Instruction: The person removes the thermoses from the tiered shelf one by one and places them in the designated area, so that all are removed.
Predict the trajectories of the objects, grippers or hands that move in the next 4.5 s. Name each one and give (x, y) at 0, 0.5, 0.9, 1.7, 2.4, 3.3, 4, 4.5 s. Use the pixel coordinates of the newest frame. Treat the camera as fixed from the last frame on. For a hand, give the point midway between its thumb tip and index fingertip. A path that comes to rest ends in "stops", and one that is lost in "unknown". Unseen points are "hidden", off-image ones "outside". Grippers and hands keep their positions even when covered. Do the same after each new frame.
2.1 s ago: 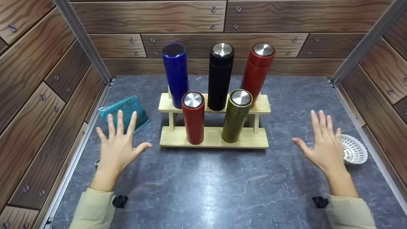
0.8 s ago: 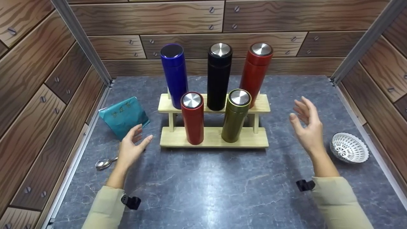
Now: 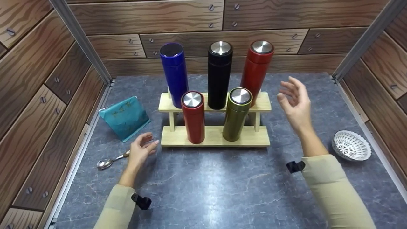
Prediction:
red thermos with steel lid: (256, 71) (256, 71) (256, 71) (256, 71) (265, 72) (300, 69) (293, 83) (288, 91)
left hand: (163, 140) (168, 143) (169, 142) (171, 140) stops
right hand: (287, 90) (279, 76) (274, 71) (262, 66) (273, 64) (309, 60) (304, 76) (297, 84)

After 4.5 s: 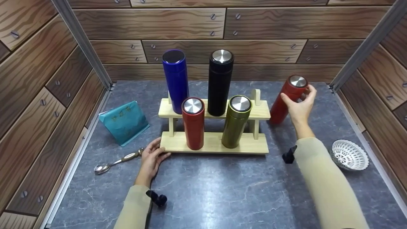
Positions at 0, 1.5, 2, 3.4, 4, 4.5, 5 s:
right hand: (296, 93) (297, 102) (300, 105) (278, 80) (252, 73) (236, 70) (228, 70)

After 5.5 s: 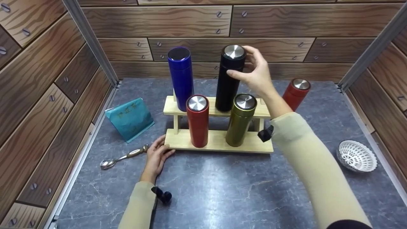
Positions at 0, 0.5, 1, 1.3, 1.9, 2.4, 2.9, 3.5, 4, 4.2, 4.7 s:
black thermos with steel lid: (229, 78) (245, 74) (260, 76) (267, 79) (285, 85) (300, 94) (315, 100) (319, 104) (315, 104) (312, 103) (310, 105)
right hand: (239, 65) (256, 63) (271, 66) (280, 68) (301, 74) (318, 82) (333, 91) (337, 95) (332, 95) (329, 95) (325, 96)

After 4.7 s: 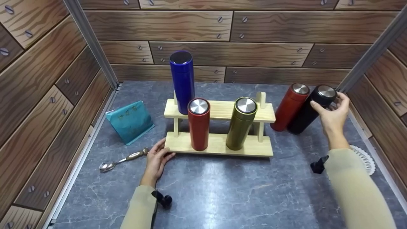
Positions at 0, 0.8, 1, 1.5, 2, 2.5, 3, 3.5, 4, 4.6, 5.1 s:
right hand: (324, 101) (322, 102) (324, 102) (329, 106) (333, 108) (329, 105) (321, 102) (306, 100) (291, 93) (265, 87) (241, 79)

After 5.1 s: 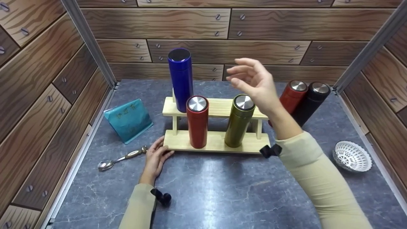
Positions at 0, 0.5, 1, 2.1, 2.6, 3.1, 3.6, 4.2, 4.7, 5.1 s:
blue thermos with dark lid: (182, 80) (182, 80) (182, 80) (181, 81) (187, 79) (199, 75) (213, 74) (233, 75) (250, 78) (264, 84)
right hand: (239, 76) (221, 67) (202, 63) (185, 68) (190, 67) (204, 63) (220, 60) (242, 61) (258, 65) (275, 71)

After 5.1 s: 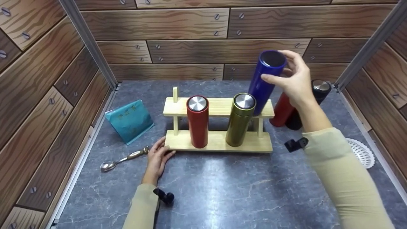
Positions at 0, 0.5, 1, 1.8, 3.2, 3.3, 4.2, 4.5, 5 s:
blue thermos with dark lid: (264, 83) (279, 90) (297, 95) (322, 108) (333, 108) (332, 109) (327, 110) stops
right hand: (274, 70) (292, 75) (312, 82) (338, 96) (348, 99) (346, 98) (342, 97) (345, 100) (348, 105)

